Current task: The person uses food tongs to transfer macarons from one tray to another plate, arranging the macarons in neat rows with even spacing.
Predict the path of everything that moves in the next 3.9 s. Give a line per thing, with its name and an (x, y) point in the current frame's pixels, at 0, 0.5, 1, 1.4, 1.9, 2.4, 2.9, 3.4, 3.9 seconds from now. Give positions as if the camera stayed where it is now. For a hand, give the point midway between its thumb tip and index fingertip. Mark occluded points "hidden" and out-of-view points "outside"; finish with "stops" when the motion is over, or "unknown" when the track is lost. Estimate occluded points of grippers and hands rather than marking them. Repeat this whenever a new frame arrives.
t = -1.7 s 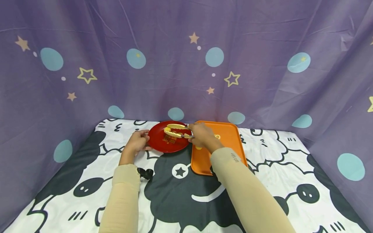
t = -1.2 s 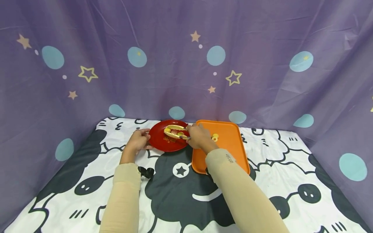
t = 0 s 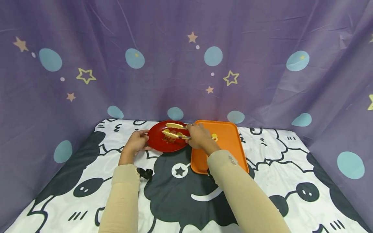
yellow-tipped food tongs: (180, 131) (181, 129) (188, 128) (199, 133) (211, 137) (221, 140) (228, 140) stops
right hand: (182, 135) (183, 132) (191, 131) (201, 135) (213, 140) (224, 143) (230, 145) (232, 144) (233, 146)

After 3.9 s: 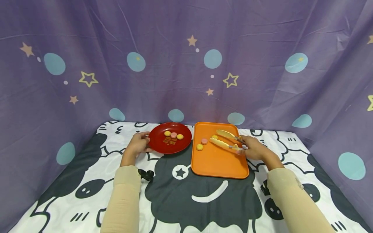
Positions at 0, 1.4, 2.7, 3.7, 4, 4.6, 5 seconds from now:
yellow-tipped food tongs: (230, 142) (230, 142) (220, 136) (203, 137) (198, 138) (191, 137) (189, 137)
yellow macaron: (214, 137) (215, 137) (202, 132) (186, 135) (181, 136) (177, 137) (177, 137)
right hand: (233, 148) (234, 149) (223, 143) (206, 141) (201, 141) (195, 141) (192, 140)

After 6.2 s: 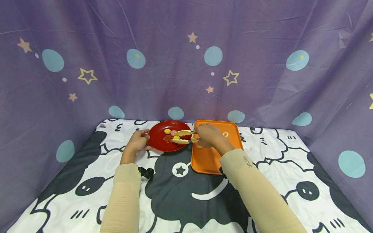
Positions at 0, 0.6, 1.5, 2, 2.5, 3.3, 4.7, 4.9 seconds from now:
yellow-tipped food tongs: (189, 137) (190, 136) (201, 136) (210, 137) (219, 139) (220, 141) stops
right hand: (191, 140) (192, 139) (203, 140) (211, 140) (220, 142) (223, 148) stops

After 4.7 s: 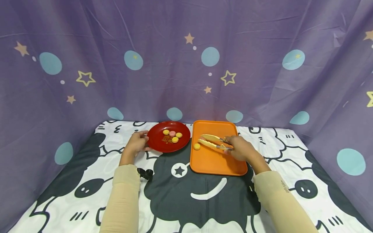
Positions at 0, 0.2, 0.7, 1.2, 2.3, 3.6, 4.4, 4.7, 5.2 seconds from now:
yellow-tipped food tongs: (217, 142) (218, 143) (220, 144) (219, 144) (216, 139) (194, 133) (184, 135) stops
pink macaron: (202, 138) (202, 138) (202, 138) (203, 139) (200, 135) (177, 131) (170, 134) stops
right hand: (220, 149) (220, 149) (223, 150) (224, 150) (218, 143) (196, 138) (187, 139) (185, 139) (185, 141)

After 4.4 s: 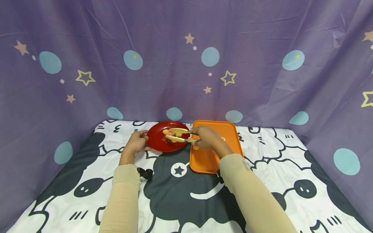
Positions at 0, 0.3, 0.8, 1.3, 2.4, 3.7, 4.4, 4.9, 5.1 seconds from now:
yellow-tipped food tongs: (184, 135) (181, 136) (182, 137) (182, 137) (187, 136) (215, 145) stops
right hand: (187, 138) (185, 139) (185, 141) (184, 141) (190, 141) (217, 147) stops

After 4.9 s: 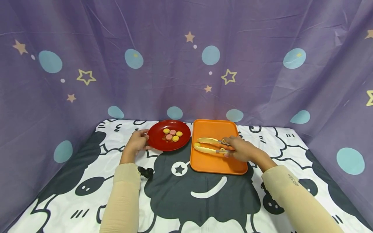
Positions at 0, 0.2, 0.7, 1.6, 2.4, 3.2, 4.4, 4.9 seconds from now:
yellow-tipped food tongs: (215, 146) (215, 146) (215, 146) (215, 147) (212, 140) (199, 135) (179, 134) (176, 135)
yellow macaron: (197, 145) (197, 145) (197, 145) (197, 145) (194, 138) (182, 134) (163, 134) (162, 134)
right hand: (219, 148) (218, 148) (218, 147) (218, 148) (214, 143) (201, 138) (182, 136) (179, 137)

